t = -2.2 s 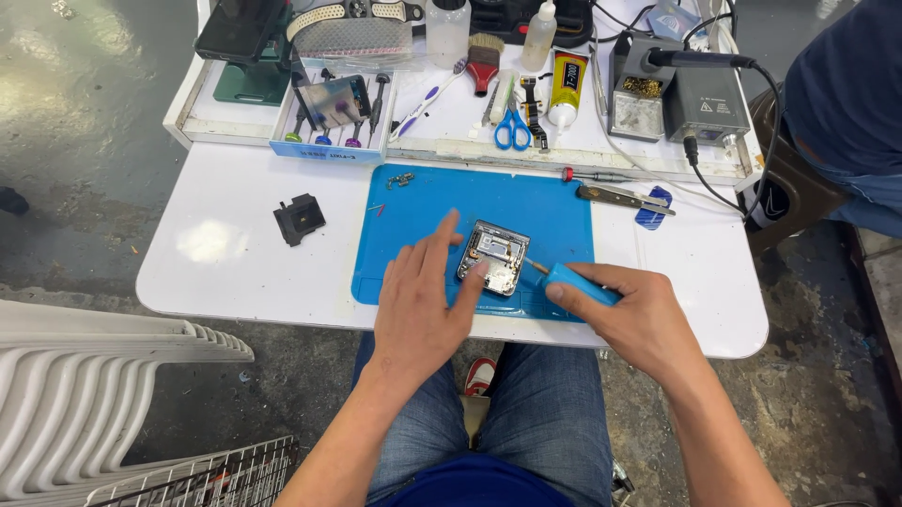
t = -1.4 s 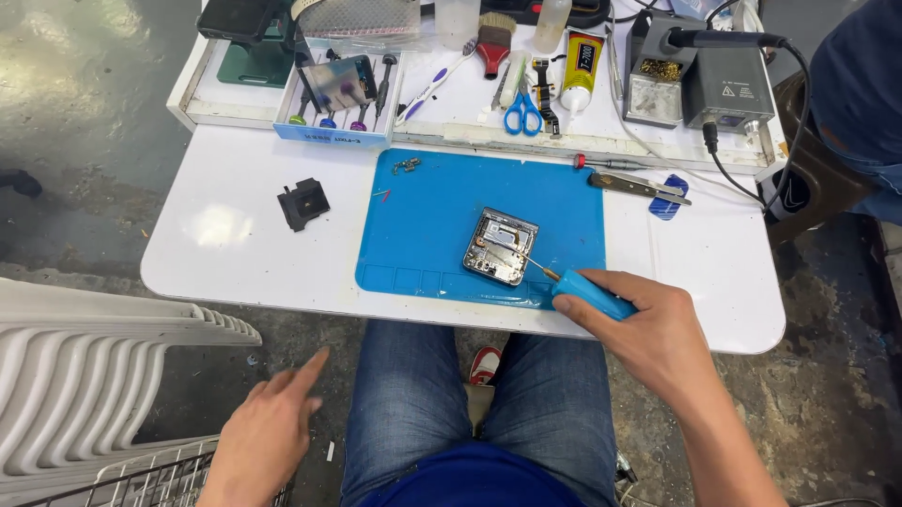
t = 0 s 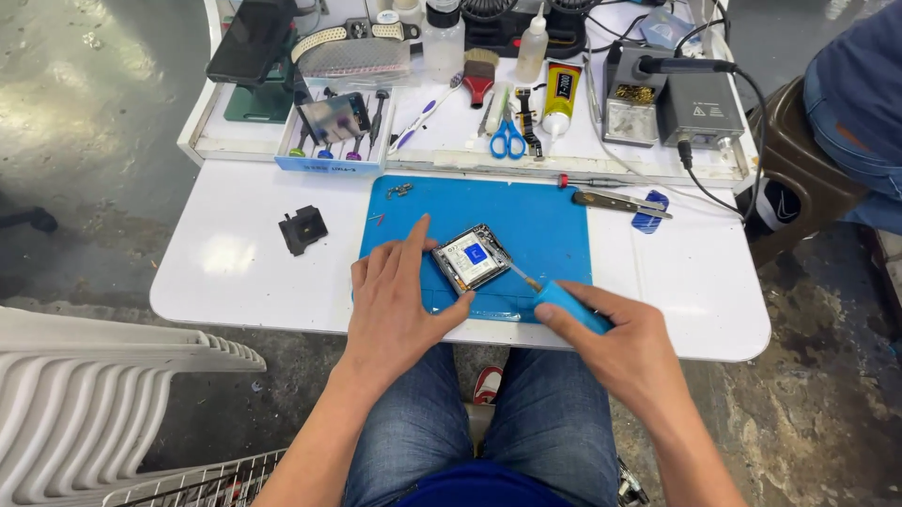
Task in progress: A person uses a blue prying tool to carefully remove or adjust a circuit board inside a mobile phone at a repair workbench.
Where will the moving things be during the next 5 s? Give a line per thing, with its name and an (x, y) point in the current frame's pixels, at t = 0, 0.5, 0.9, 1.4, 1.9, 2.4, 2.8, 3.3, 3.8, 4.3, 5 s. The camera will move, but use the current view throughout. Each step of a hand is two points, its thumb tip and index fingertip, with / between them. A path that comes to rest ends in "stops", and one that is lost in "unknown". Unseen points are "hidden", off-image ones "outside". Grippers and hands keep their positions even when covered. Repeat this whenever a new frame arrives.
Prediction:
blue-handled prying tool: (555, 299) (537, 287) (538, 279) stops
left hand: (468, 298)/(430, 222) (485, 290)/(415, 217) stops
right hand: (544, 309)/(559, 292) (523, 300)/(542, 274) (521, 288)/(542, 268) stops

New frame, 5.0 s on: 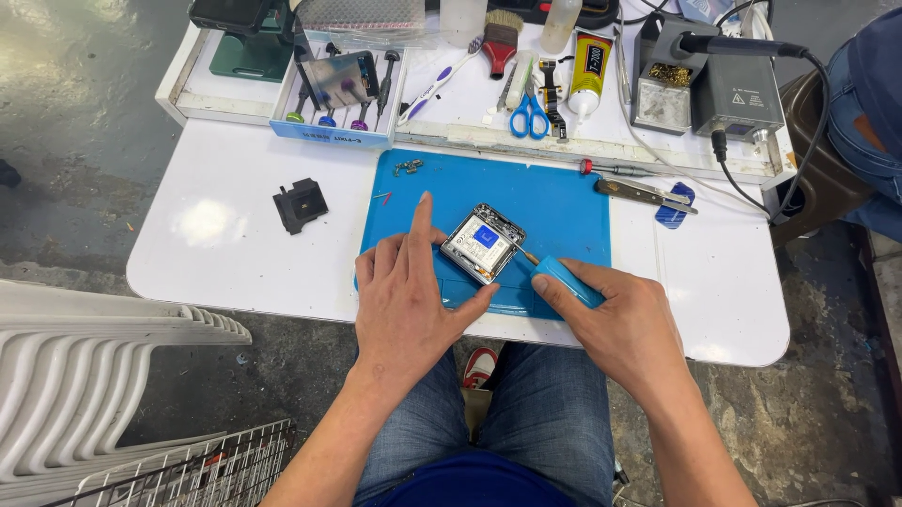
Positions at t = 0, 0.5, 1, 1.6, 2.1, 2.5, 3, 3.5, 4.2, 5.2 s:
blue-handled prying tool: (555, 272) (556, 274) (555, 273) (556, 272) (555, 272) (556, 272) (556, 272) (555, 273) (556, 271) (575, 266)
left hand: (494, 285)/(426, 203) (496, 283)/(425, 202) (497, 284)/(424, 201) (496, 284)/(425, 201) (497, 283)/(427, 201) (496, 285)/(425, 201) (496, 283)/(425, 202) (496, 283)/(425, 203) (497, 284)/(426, 202) (479, 198)/(472, 213)
right hand: (541, 284)/(560, 262) (544, 287)/(561, 264) (540, 287)/(560, 264) (542, 288)/(561, 263) (542, 288)/(560, 262) (542, 286)/(559, 262) (542, 286)/(561, 261) (542, 286)/(560, 263) (541, 285)/(561, 260) (569, 275)/(576, 266)

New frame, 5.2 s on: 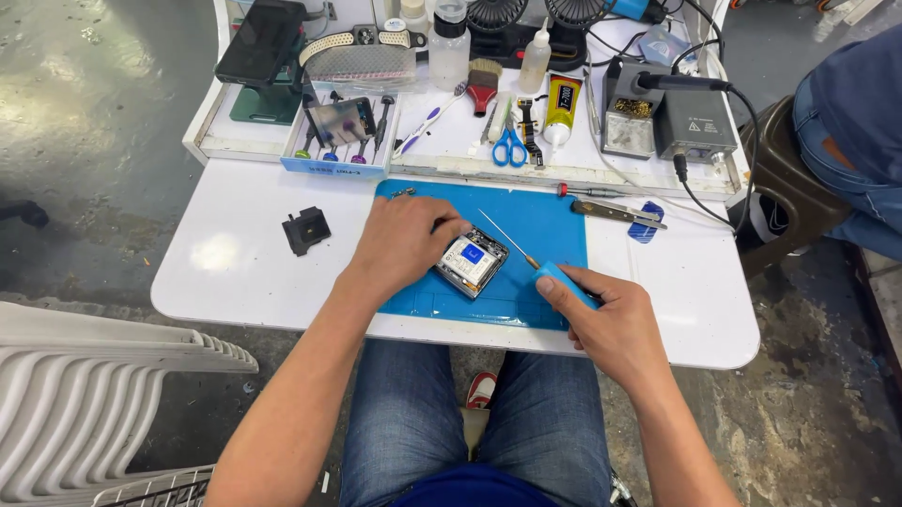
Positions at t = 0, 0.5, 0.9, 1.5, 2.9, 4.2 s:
left hand: (465, 218)/(460, 232) (451, 205)/(435, 227) (366, 354)/(350, 354) (482, 297)/(435, 253) stops
right hand: (546, 283)/(555, 277) (551, 282)/(558, 277) (527, 293)/(546, 273) stops

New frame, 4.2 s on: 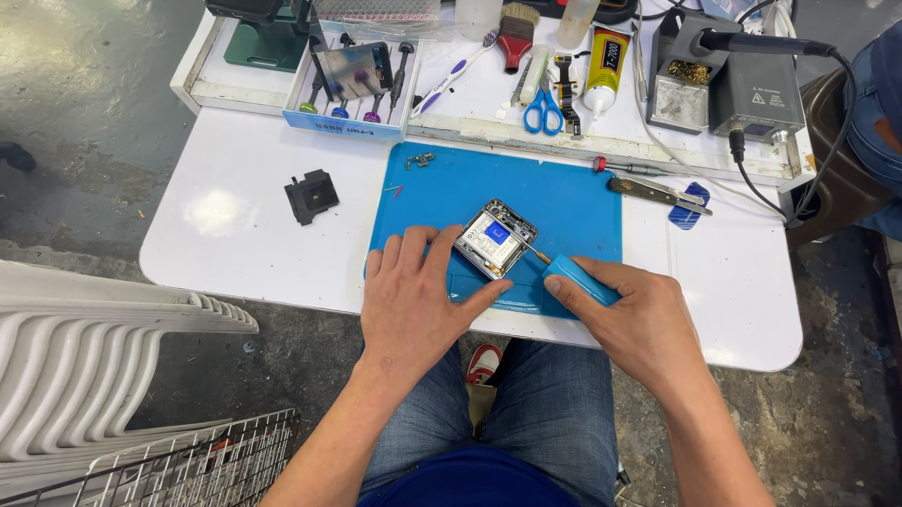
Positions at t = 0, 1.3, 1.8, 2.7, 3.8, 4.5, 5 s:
blue-handled prying tool: (568, 270) (573, 273) (569, 273) (567, 274) (567, 273) (569, 290) (573, 295)
left hand: (507, 284)/(456, 233) (444, 230)/(425, 264) (503, 305)/(443, 234) (506, 284)/(454, 235) (506, 285)/(454, 235) (472, 266)/(458, 237) (338, 242)/(371, 275)
right hand: (557, 275)/(574, 264) (567, 276)/(579, 265) (555, 285)/(572, 261) (555, 280)/(571, 266) (556, 279)/(571, 266) (551, 299)/(563, 273) (559, 311)/(565, 282)

